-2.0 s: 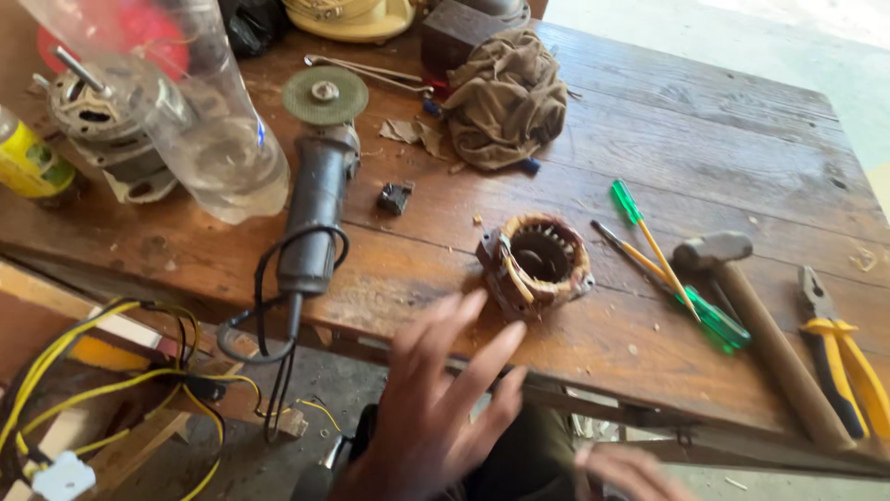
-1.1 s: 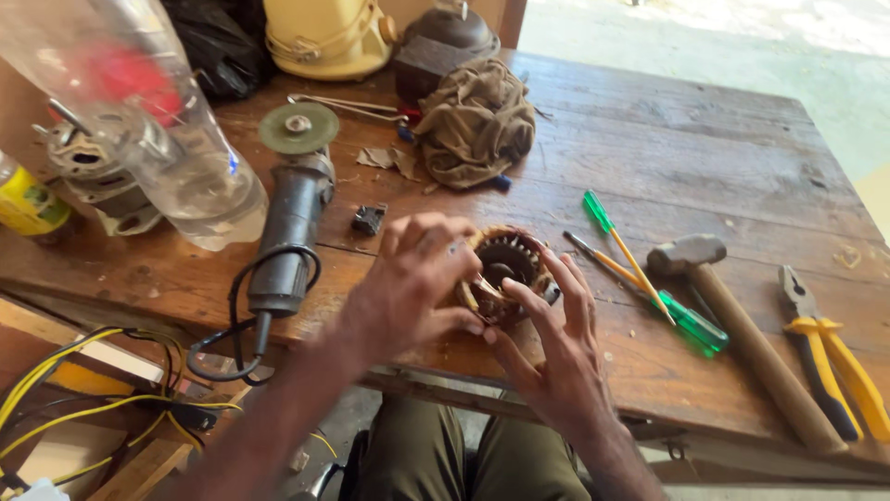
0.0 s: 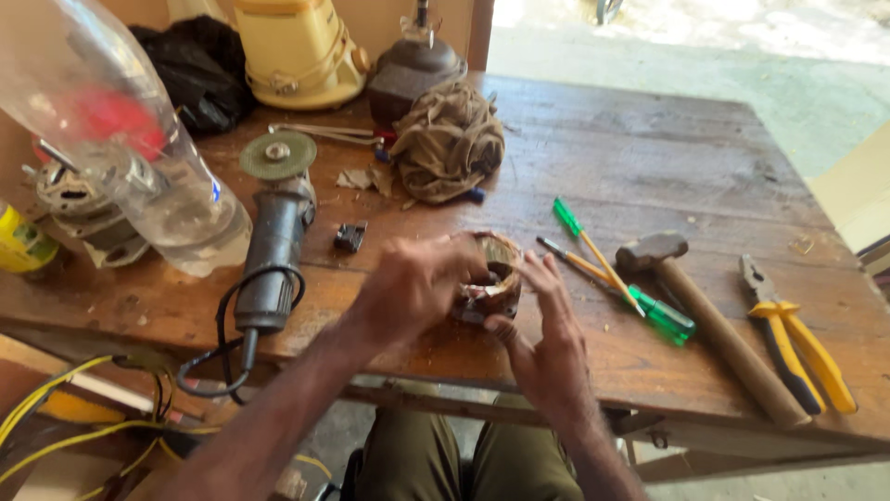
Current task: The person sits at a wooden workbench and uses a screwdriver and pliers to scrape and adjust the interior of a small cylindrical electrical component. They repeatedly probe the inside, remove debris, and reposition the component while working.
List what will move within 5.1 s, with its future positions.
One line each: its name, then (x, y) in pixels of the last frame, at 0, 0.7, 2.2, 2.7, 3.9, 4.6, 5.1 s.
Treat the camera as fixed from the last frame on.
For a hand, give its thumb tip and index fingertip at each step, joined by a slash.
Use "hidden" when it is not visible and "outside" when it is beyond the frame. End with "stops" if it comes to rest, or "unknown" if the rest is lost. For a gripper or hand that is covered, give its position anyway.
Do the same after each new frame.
cylindrical motor stator with copper windings: (489, 276) (481, 276) (470, 261) stops
short dark wire with pale sleeve: hidden hidden (605, 341) (594, 320) (584, 315) (611, 308) (578, 311)
left hand: (477, 252)/(480, 249) (466, 299)/(474, 279) (571, 330)/(601, 315) (566, 303)/(577, 294) (551, 282)/(556, 284) (585, 296)/(590, 279) (579, 296)/(578, 291)
right hand: (489, 318)/(524, 260) (496, 328)/(540, 271) (596, 357)/(614, 332) (593, 351)/(592, 339) (607, 347)/(600, 384) (616, 321)/(606, 321) (591, 328)/(583, 307)

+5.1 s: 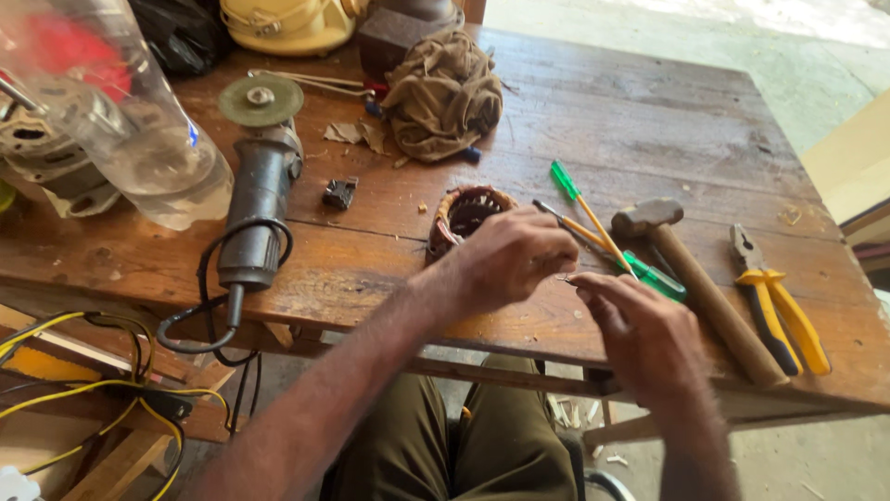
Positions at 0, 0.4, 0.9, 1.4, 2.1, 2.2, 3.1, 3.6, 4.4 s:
cylindrical motor stator with copper windings: (466, 218) (466, 218) (466, 218) (466, 218) (466, 218) (466, 218) (466, 218) (466, 218) (485, 227)
short dark wire with pale sleeve: (573, 278) (585, 263) (588, 252) (601, 265) hidden hidden hidden hidden (663, 183)
left hand: (574, 263)/(573, 259) (578, 267)/(572, 262) (578, 265)/(577, 260) (580, 265)/(576, 263) (596, 277)/(560, 270) (607, 271)/(563, 265) (619, 247)/(604, 240) (675, 147)/(643, 112) (483, 254)/(481, 247)
right hand: (585, 294)/(578, 274) (593, 277)/(589, 265) (599, 261)/(592, 249) (615, 278)/(604, 269) (612, 223)/(594, 224) (607, 212)/(587, 220) (637, 198)/(635, 192) (599, 202)/(590, 148) (523, 241)/(522, 196)

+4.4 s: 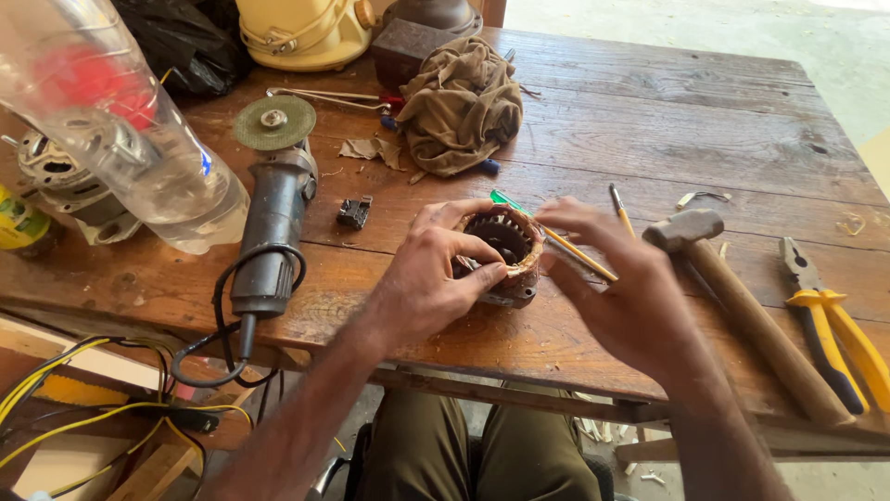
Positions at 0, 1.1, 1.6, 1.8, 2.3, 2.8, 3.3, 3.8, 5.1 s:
cylindrical motor stator with copper windings: (501, 253) (497, 261) (507, 258) (510, 257) (496, 260) (491, 252) (492, 251) (493, 250) (524, 250)
small orange strip of insulation: hidden (526, 234) (601, 194) (601, 209) (602, 243) stops
left hand: (501, 276)/(499, 269) (505, 179)/(504, 170) (523, 193)/(515, 202) (531, 222)/(508, 226) (491, 138)/(484, 176) (433, 235)/(423, 237) (300, 489)/(282, 447) (476, 291)/(450, 237) (502, 282)/(508, 247)
right hand: (544, 265)/(541, 217) (536, 238)/(544, 234) (604, 198)/(602, 203) (591, 220)/(600, 207) (498, 277)/(496, 238) (529, 245)/(522, 235) (580, 239)/(573, 210) (545, 247)/(522, 247) (612, 201)/(613, 164)

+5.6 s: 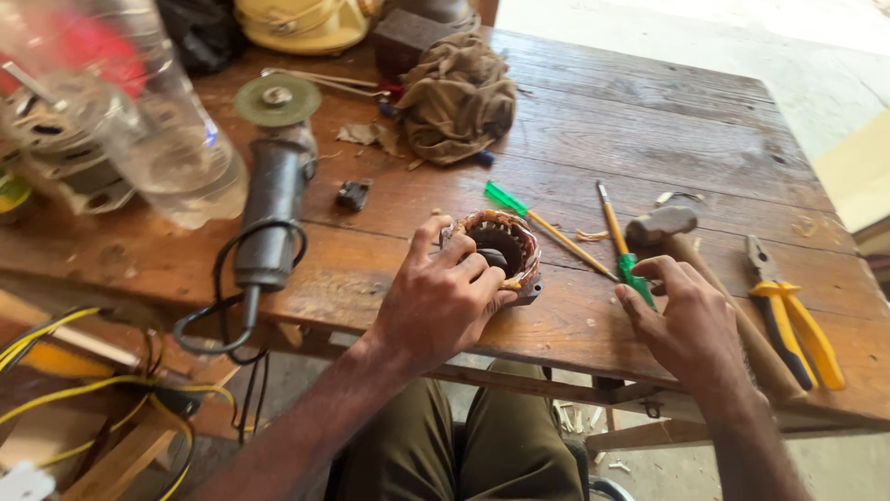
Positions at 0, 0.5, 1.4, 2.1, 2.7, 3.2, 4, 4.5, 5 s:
cylindrical motor stator with copper windings: (501, 256) (468, 249) stops
slim screwdriver with green handle and long yellow shaft: (551, 231) (540, 225) (610, 294) (626, 308) (562, 353) (569, 364) (587, 364) (602, 361) (644, 371)
left hand: (509, 299)/(489, 285) (481, 282)/(483, 262) (490, 293)/(477, 242) (488, 295)/(483, 250) (488, 300)/(447, 233) (488, 300)/(444, 229) (485, 301)/(449, 232) (484, 298)/(450, 230) (484, 298)/(476, 266)
right hand: (621, 290)/(639, 271) (567, 239)/(565, 228) (584, 274)/(606, 268) (583, 286)/(607, 283) (521, 314)/(541, 314) (522, 317)/(545, 318) (534, 324)/(560, 322) (534, 316)/(554, 313) (565, 322)/(593, 323)

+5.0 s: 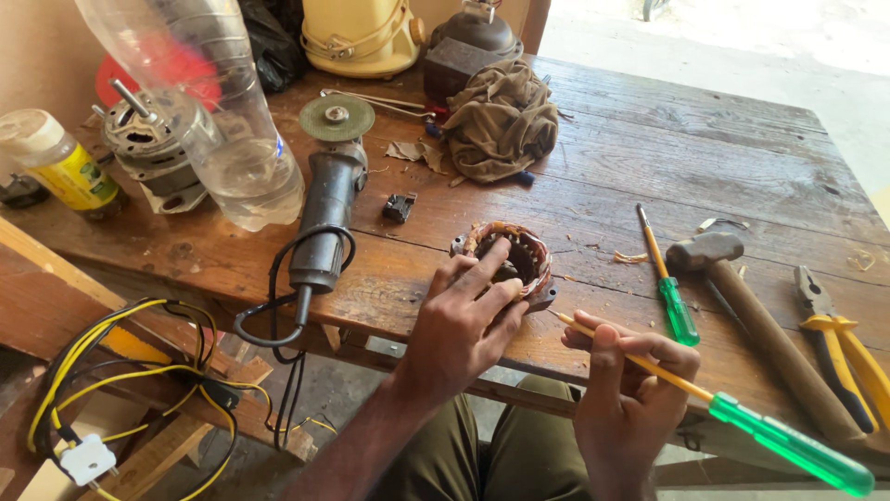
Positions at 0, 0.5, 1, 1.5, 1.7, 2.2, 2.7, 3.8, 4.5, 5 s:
cylindrical motor stator with copper windings: (509, 264) (511, 264) (516, 268) (505, 253) (518, 270) (515, 271) (515, 268) (508, 269) (504, 229) hidden
slim screwdriver with green handle and long yellow shaft: (688, 388) (719, 414) (726, 416) (745, 425) (760, 429) (736, 412) (736, 412) (629, 260) stops
left hand: (522, 310)/(517, 278) (512, 295)/(510, 294) (533, 281)/(517, 274) (546, 290)/(560, 270) (517, 271)/(518, 255) (527, 304)/(527, 286) (537, 316)/(522, 286) (526, 295)/(479, 186) (506, 252)/(498, 122) (545, 298)/(590, 177)
right hand: (604, 338)/(633, 341) (628, 354)/(655, 358) (640, 358)/(667, 363) (663, 363)/(694, 366) (680, 363)/(705, 376) (657, 356)/(680, 358) (661, 359)/(686, 354) (593, 289)/(603, 256) (494, 289)/(488, 272) (539, 333)/(537, 341)

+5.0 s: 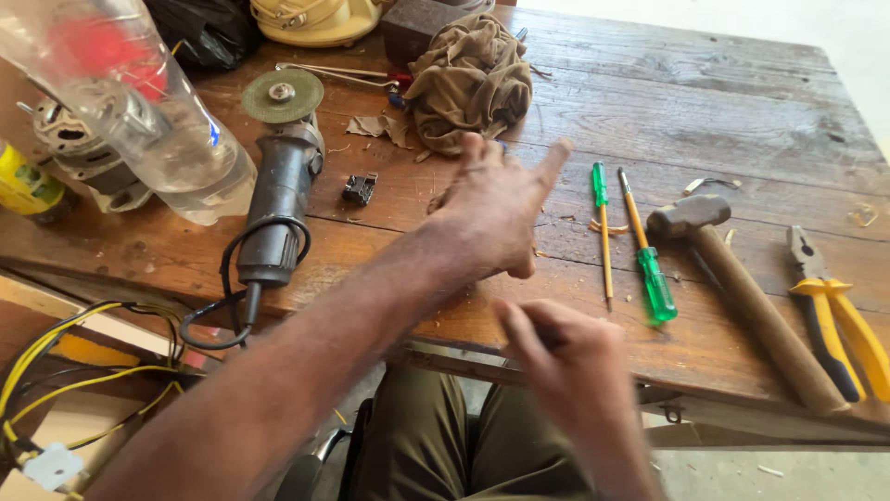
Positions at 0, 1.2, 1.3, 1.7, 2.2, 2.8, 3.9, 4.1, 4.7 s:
slim screwdriver with green handle and long yellow shaft: (604, 234) (658, 197) (663, 216) (645, 364) (627, 386) (598, 295) (581, 279) stops
pliers with yellow and black handles: (825, 296) (825, 296) (825, 296) (825, 296) (825, 296) (825, 296) (825, 296) (824, 295) (692, 329)
left hand: (516, 275)/(559, 142) (532, 302)/(460, 208) (532, 302)/(458, 215) (529, 306)/(457, 213) (512, 310)/(457, 248) (503, 307)/(467, 287) (487, 294)/(473, 285) (491, 292)/(483, 287) (499, 326)/(477, 253)
right hand: (506, 315)/(508, 321) (672, 221)/(649, 193) (651, 232)/(637, 202) (583, 321)/(607, 322) (569, 345)/(596, 343) (582, 283)/(583, 285) (725, 254)/(741, 253) (812, 305)/(860, 318) (715, 355)/(736, 334)

